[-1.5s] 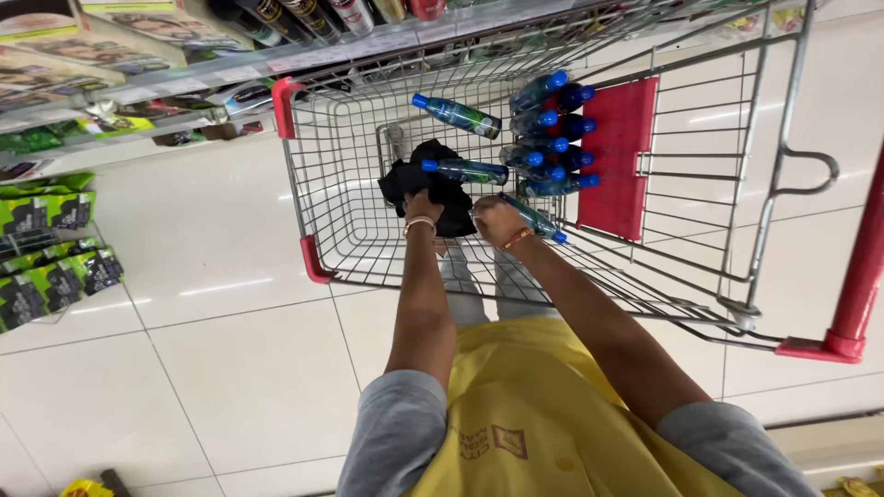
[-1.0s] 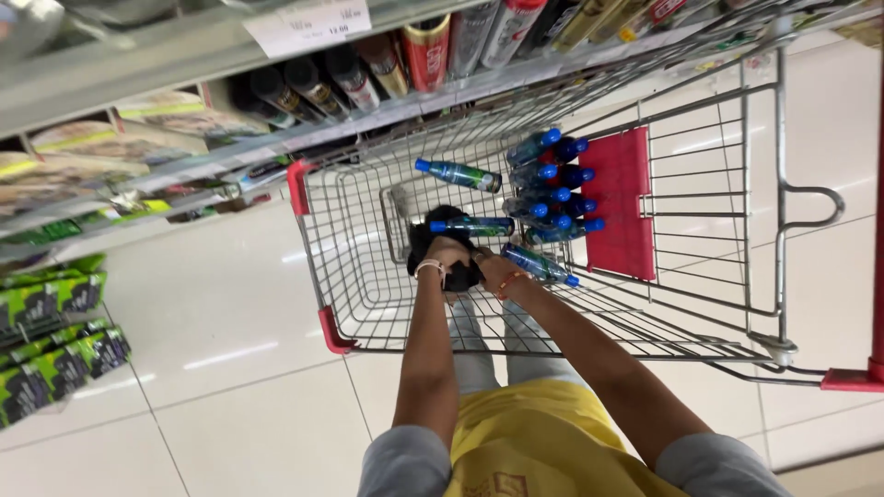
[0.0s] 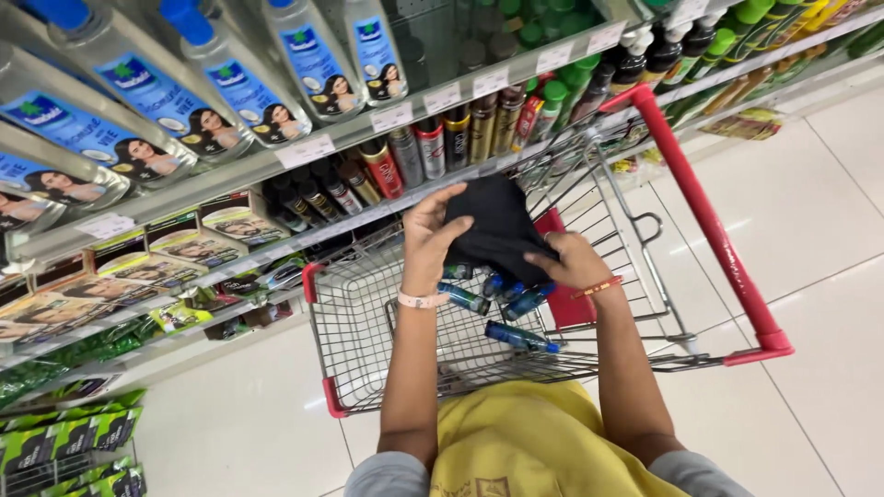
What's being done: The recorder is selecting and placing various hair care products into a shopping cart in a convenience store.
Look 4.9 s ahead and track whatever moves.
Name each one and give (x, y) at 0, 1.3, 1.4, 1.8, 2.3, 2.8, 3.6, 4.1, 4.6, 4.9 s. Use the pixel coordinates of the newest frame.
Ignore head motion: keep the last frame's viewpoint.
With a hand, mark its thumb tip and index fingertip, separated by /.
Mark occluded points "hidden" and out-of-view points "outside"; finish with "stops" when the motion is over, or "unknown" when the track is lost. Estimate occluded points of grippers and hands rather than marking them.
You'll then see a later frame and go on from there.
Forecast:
black cloth: (495, 228) (558, 10) outside (599, 42) (545, 12) outside (556, 40) outside outside outside
left hand: (472, 222)/(464, 188) (606, 70)/outside (595, 62)/outside (549, 20)/outside (546, 22)/outside (553, 23)/outside outside outside (565, 4)/outside (565, 7)/(549, 6)
right hand: (532, 261)/(548, 254) outside outside outside (529, 33)/outside outside outside (608, 45)/(601, 11) (605, 26)/outside outside

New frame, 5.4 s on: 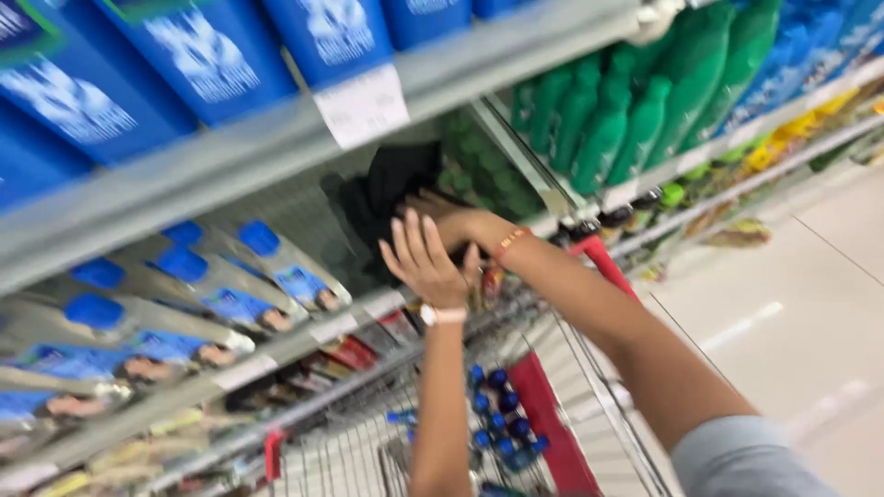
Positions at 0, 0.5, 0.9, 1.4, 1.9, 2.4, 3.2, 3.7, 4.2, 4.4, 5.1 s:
black cloth: (401, 186) (342, 215) (384, 164) (448, 148) (481, 175) (371, 215) (503, 211) (502, 201) (474, 219) (420, 223) (508, 188)
left hand: (471, 243)/(425, 217) (452, 206)/(412, 174) (456, 218)/(410, 190) (465, 208)/(418, 194) (491, 219)/(431, 189) (462, 235)/(439, 202) (502, 247)/(453, 206) (500, 270)/(480, 218) (490, 277)/(405, 215) (457, 277)/(394, 228) (548, 244)/(486, 217)
right hand: (419, 249)/(403, 217) (358, 231)/(321, 193) (381, 107)/(380, 79) (452, 137)/(473, 103) (490, 224)/(483, 184) (373, 219)/(364, 183) (520, 254)/(495, 226) (517, 252)/(502, 225) (475, 220)/(475, 188) (418, 268)/(410, 245) (503, 248)/(499, 217)

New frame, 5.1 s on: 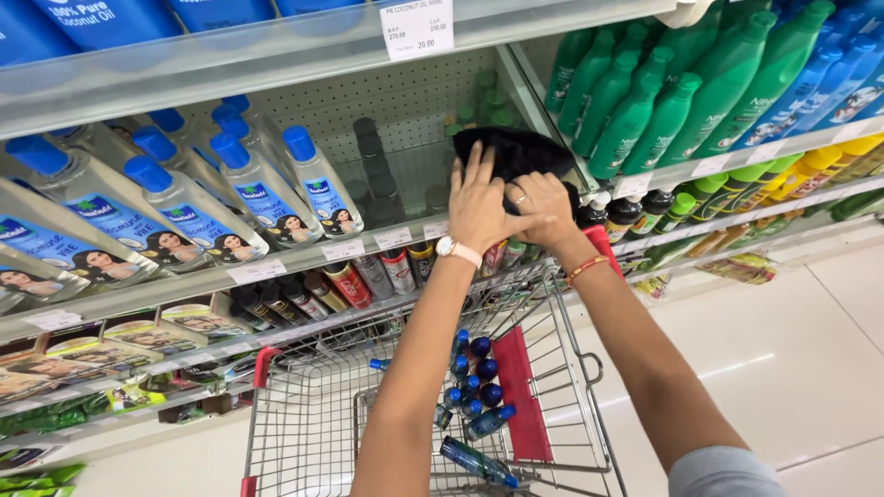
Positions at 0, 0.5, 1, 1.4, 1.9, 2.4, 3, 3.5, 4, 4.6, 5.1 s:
black cloth: (522, 163) (521, 179) (558, 375) (550, 408) (506, 429) (498, 455) (488, 447) (498, 454) (525, 431) (492, 447) (497, 418)
red and dark blue hair oil bottle: (489, 396) (489, 396) (489, 396) (489, 396) (489, 396) (489, 396) (489, 396) (492, 397) (493, 379) (484, 385) (478, 453)
left hand: (546, 222)/(495, 186) (486, 219)/(499, 188) (505, 342)/(512, 332) (531, 387)/(513, 361) (493, 392)/(485, 380) (454, 444)/(446, 429) (455, 409)/(458, 391) (498, 403)/(502, 398) (505, 396)/(504, 385) (503, 382)/(509, 356) outside/(460, 423)
right hand: (505, 220)/(507, 189) (526, 240)/(517, 199) (573, 358)/(568, 331) (562, 402)/(561, 370) (512, 450)/(509, 410) (504, 475)/(516, 432) (515, 440)/(519, 452) (525, 442)/(526, 450) (563, 433)/(557, 436) (475, 427)/(519, 375) (536, 415)/(527, 375)

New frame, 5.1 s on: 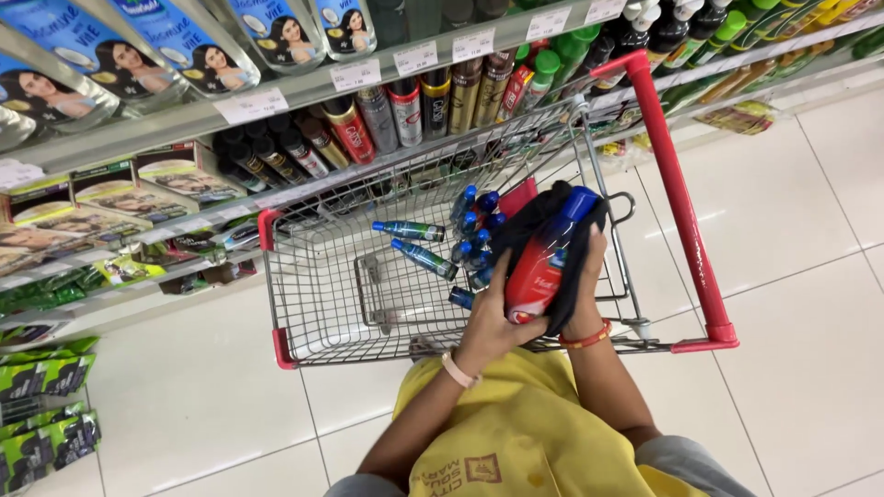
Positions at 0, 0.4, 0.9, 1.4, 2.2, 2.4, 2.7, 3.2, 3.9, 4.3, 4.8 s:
black cloth: (541, 242) (553, 230) (537, 242) (533, 226) (533, 236) (528, 239) (498, 250) (522, 278) (502, 194) (462, 126) (486, 140)
red and dark blue hair oil bottle: (544, 260) (542, 278) (538, 298) (528, 275) (532, 257) (536, 302) (509, 228) (472, 184) outside outside outside
left hand: (546, 310)/(505, 247) (524, 330)/(516, 301) (523, 332)/(534, 299) (522, 331)/(485, 253) (527, 322)/(479, 236) (513, 340)/(540, 285) (523, 262)/(495, 251) (487, 208)/(472, 200) (491, 52)/outside outside (450, 14)/outside
right hand: (588, 232)/(572, 199) (577, 199)/(579, 176) (603, 230)/(576, 200) (543, 210)/(557, 203) (529, 240)/(539, 205) (572, 228)/(532, 198) (514, 226)/(510, 205) (547, 255)/(537, 248) (462, 86)/(482, 21) (438, 13)/outside (459, 61)/outside

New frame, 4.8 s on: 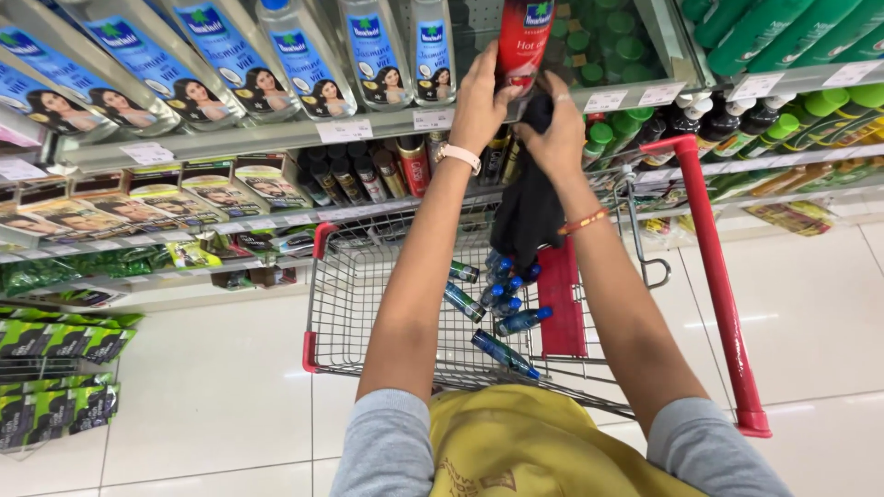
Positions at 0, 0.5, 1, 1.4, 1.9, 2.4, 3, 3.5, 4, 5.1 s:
black cloth: (529, 200) (535, 208) (538, 195) (519, 192) (512, 204) (510, 194) (510, 192) (513, 190) (516, 183) (527, 213)
red and dark blue hair oil bottle: (525, 34) (520, 42) (531, 34) (545, 24) (542, 27) (530, 23) (539, 23) (541, 16) (538, 13) (536, 29)
left hand: (516, 87)/(495, 37) (548, 96)/(485, 27) (533, 76)/(519, 27) (550, 59)/(507, 12) (551, 54)/(520, 19) (542, 66)/(519, 20) (559, 68)/(524, 19) (553, 64)/(527, 15) (548, 66)/(516, 11) (552, 70)/(522, 15)
right hand: (517, 128)/(547, 71) (538, 136)/(562, 67) (528, 101)/(544, 58) (524, 92)/(545, 69) (524, 93)/(546, 66) (520, 95)/(552, 57) (520, 94)/(546, 82) (522, 94)/(546, 77) (522, 92)/(545, 79) (537, 149)/(543, 111)

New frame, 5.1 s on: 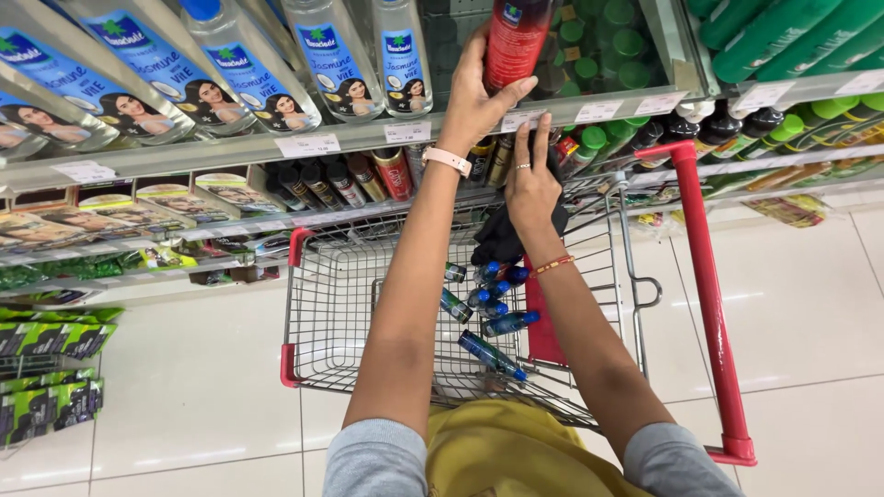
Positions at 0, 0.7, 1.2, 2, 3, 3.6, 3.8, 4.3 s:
black cloth: (508, 228) (495, 240) (494, 239) (513, 183) stops
red and dark blue hair oil bottle: (518, 34) (513, 37) (506, 40) (481, 25) (482, 22) (476, 19) (469, 15) outside
left hand: (536, 80)/(503, 19) (535, 94)/(506, 40) (520, 96)/(495, 34) (484, 115)/(442, 55) (498, 142)/(446, 61) (495, 148)/(450, 68) (493, 147)/(456, 71) (487, 135)/(468, 58)
right hand: (520, 159)/(526, 121) (511, 155)/(527, 112) (510, 149)/(522, 106) (477, 98)/(482, 59) (478, 106)/(488, 24) (475, 104)/(478, 49) (469, 88)/(476, 49) (467, 56)/(473, 16)

